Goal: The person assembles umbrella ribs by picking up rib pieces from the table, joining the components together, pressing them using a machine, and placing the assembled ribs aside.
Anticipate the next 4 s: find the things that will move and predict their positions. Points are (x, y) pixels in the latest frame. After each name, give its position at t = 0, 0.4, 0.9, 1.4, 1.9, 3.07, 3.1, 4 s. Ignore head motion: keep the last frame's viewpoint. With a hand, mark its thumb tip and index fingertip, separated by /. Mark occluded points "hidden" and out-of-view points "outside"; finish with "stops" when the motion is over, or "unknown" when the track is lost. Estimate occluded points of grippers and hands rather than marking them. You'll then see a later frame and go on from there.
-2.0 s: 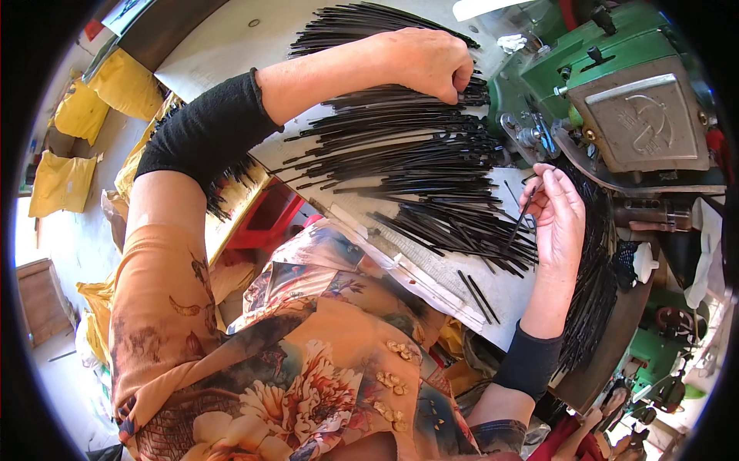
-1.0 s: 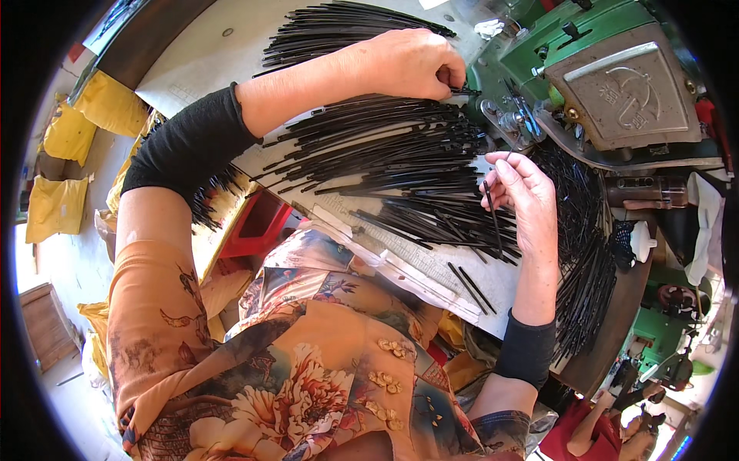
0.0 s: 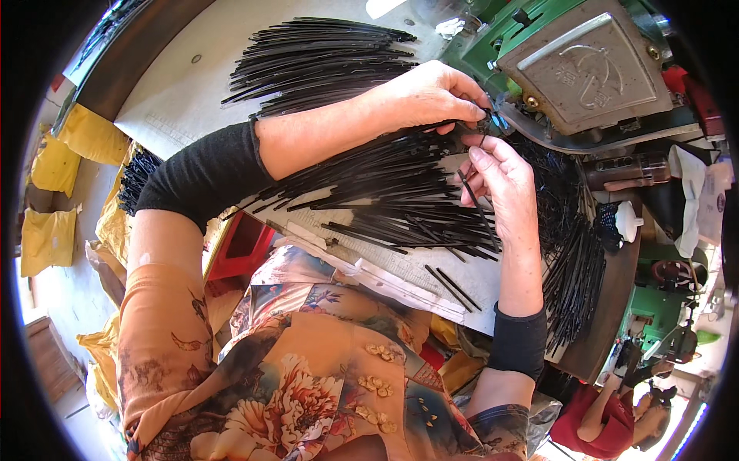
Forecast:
short black umbrella rib with wire link: (478, 207) (479, 203) (466, 192) (482, 173) (497, 147) (505, 122) (506, 121) (485, 191)
black grooved umbrella rib: (430, 123) (430, 123) (430, 124) (447, 142) (463, 143) (493, 116) (495, 115) (485, 191)
left hand: (482, 116)/(486, 110) (483, 116)/(481, 111) (485, 122)/(465, 124) (467, 148)/(463, 141) (471, 153)/(465, 146) (473, 102)/(463, 109) (475, 102)/(465, 109) (432, 132)/(426, 113)
right hand: (476, 150)/(465, 142) (476, 147)/(464, 143) (454, 169)/(437, 165) (480, 158)/(473, 148) (514, 153)/(496, 140) (532, 144)/(519, 132) (533, 144)/(521, 132) (482, 172)/(475, 157)

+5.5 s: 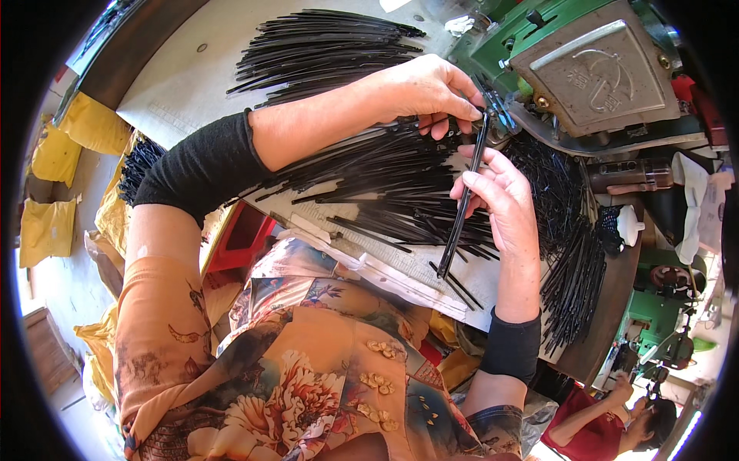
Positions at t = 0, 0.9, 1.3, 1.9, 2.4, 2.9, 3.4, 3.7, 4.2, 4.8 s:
short black umbrella rib with wire link: (464, 198) (470, 192) (464, 196) (463, 192) (464, 181) (464, 182) (488, 199) (558, 231) hidden hidden
black grooved umbrella rib: (464, 198) (470, 192) (464, 196) (486, 198) (483, 191) (484, 192) (491, 199) (559, 231) hidden hidden
long thin black rib rod: (387, 134) (400, 131) (400, 130) (431, 163) (423, 172) (422, 168) (485, 201) (556, 234) hidden hidden
left hand: (476, 116)/(478, 110) (490, 114)/(493, 107) (493, 117)/(481, 115) (493, 121)/(484, 127) (495, 114)/(482, 125) (493, 114)/(480, 126) (494, 124)/(476, 130) (472, 146)/(453, 146) (441, 172)/(436, 154) (453, 162)/(443, 154)
right hand: (471, 173)/(462, 151) (479, 163)/(472, 142) (482, 158)/(471, 144) (487, 151)/(481, 144) (486, 140)/(480, 133) (488, 140)/(478, 133) (503, 155)/(484, 150) (558, 211)/(545, 200) (550, 216)/(556, 203) (525, 188)/(529, 188)

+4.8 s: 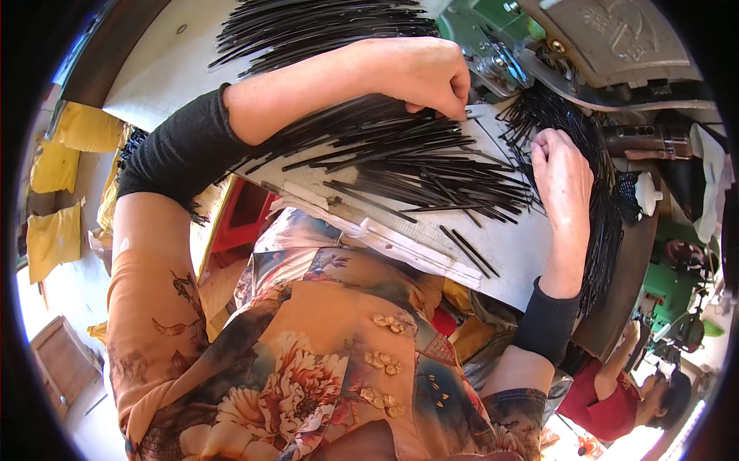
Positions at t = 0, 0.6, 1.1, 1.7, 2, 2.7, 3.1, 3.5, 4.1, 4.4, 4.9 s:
short black umbrella rib with wire link: hidden hidden hidden (445, 75) (449, 74) (458, 63) (502, 106) (505, 121) (504, 136) (507, 161) (489, 156)
black grooved umbrella rib: hidden hidden hidden hidden hidden hidden hidden hidden hidden (395, 61) (429, 71)
left hand: (459, 117)/(448, 109) (469, 93)/(469, 93) (450, 110)/(456, 104) (480, 71)/(473, 75) (480, 70)/(476, 74) (484, 59)/(476, 67) (503, 94)/(496, 110) (409, 39)/(411, 33) (407, 40)/(402, 33) (432, 50)/(426, 37) (456, 70)/(451, 56)
right hand: (540, 146)/(544, 147) (535, 150)/(537, 146) (516, 129)/(519, 123) (497, 102)/(490, 99) (501, 98)/(493, 94) (507, 82)/(499, 80) (556, 104)/(546, 96) (556, 101)/(542, 89) (543, 95)/(530, 87) (519, 95)/(501, 91) (489, 102)/(472, 96)

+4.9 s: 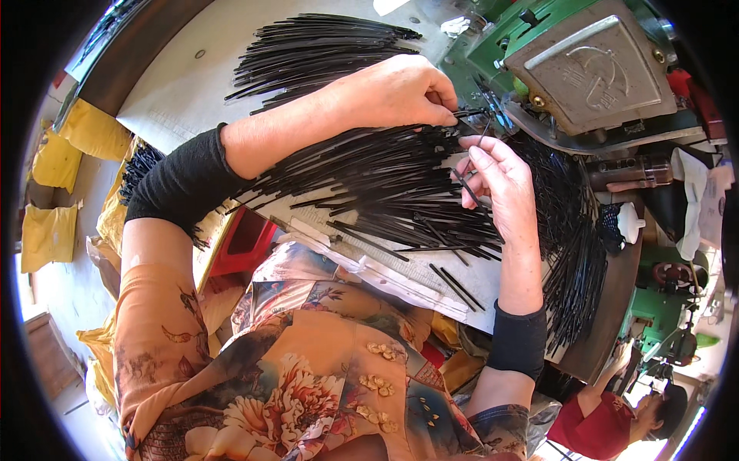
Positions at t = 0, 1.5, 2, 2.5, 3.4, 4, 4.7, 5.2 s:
short black umbrella rib with wire link: (476, 199) (467, 195) (484, 163) (493, 151) (507, 122) (504, 119) stops
black grooved umbrella rib: (425, 120) (426, 132) (455, 139) (467, 138) (492, 109) (490, 110) (491, 110) (488, 103)
left hand: (449, 120)/(445, 106) (464, 129)/(452, 132) (451, 152)/(449, 148) (452, 141)/(439, 147) (464, 95)/(453, 102) (465, 94)/(453, 100) (468, 95)/(455, 102) (462, 93)/(450, 99)
right hand: (477, 149)/(462, 143) (453, 167)/(436, 164) (481, 154)/(470, 145) (501, 148)/(482, 138) (533, 143)/(522, 131) stops

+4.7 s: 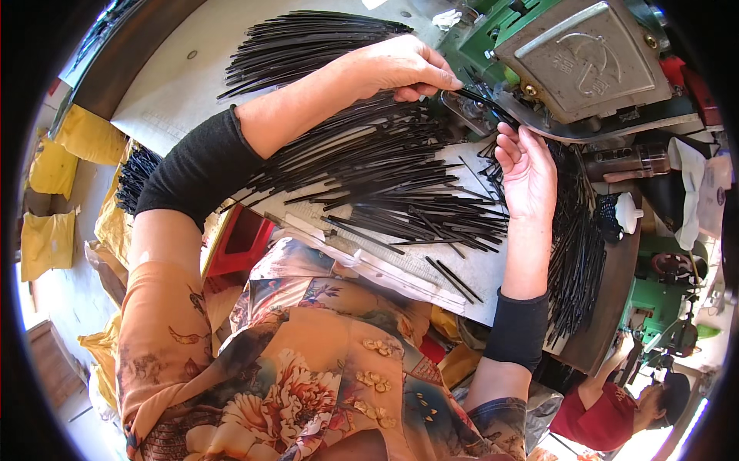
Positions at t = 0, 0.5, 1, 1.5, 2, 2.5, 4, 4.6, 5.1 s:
short black umbrella rib with wire link: (499, 111) (495, 107) (500, 112) (501, 111) (500, 111) (502, 110) (489, 159) (498, 176) (461, 192)
black grooved umbrella rib: (485, 101) (482, 95) (486, 101) (488, 100) (486, 100) (488, 99) (483, 153) (498, 176) (461, 192)
left hand: (461, 87)/(448, 94) (456, 85)/(444, 92) (461, 88)/(449, 95) (465, 86)/(453, 94) (462, 88)/(453, 97) (463, 86)/(455, 97) (468, 136)/(452, 145) (428, 124)/(423, 115) (456, 121)/(440, 127)

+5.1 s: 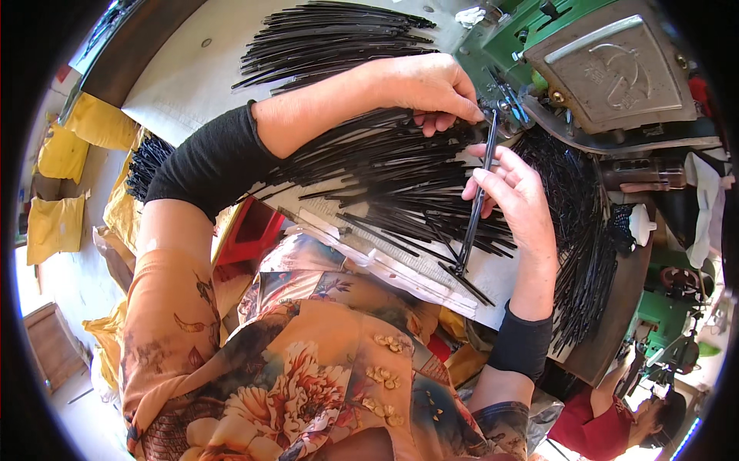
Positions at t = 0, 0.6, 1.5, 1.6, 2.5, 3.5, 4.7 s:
short black umbrella rib with wire link: (479, 194) (475, 195) (475, 184) stops
long thin black rib rod: (387, 121) (387, 122) (403, 118) (402, 118) (427, 141) (430, 171) (435, 176)
left hand: (478, 122)/(461, 126) (494, 114)/(498, 109) (504, 110)/(508, 104) (504, 110)/(505, 105) (502, 111)/(493, 114) (507, 111)/(494, 120) (509, 112)/(498, 122)
right hand: (482, 171)/(471, 154) (483, 165)/(469, 149) (489, 149)/(475, 135) (489, 150)/(475, 136) (498, 140)/(490, 137) (499, 132)/(492, 128) (500, 131)/(494, 127)

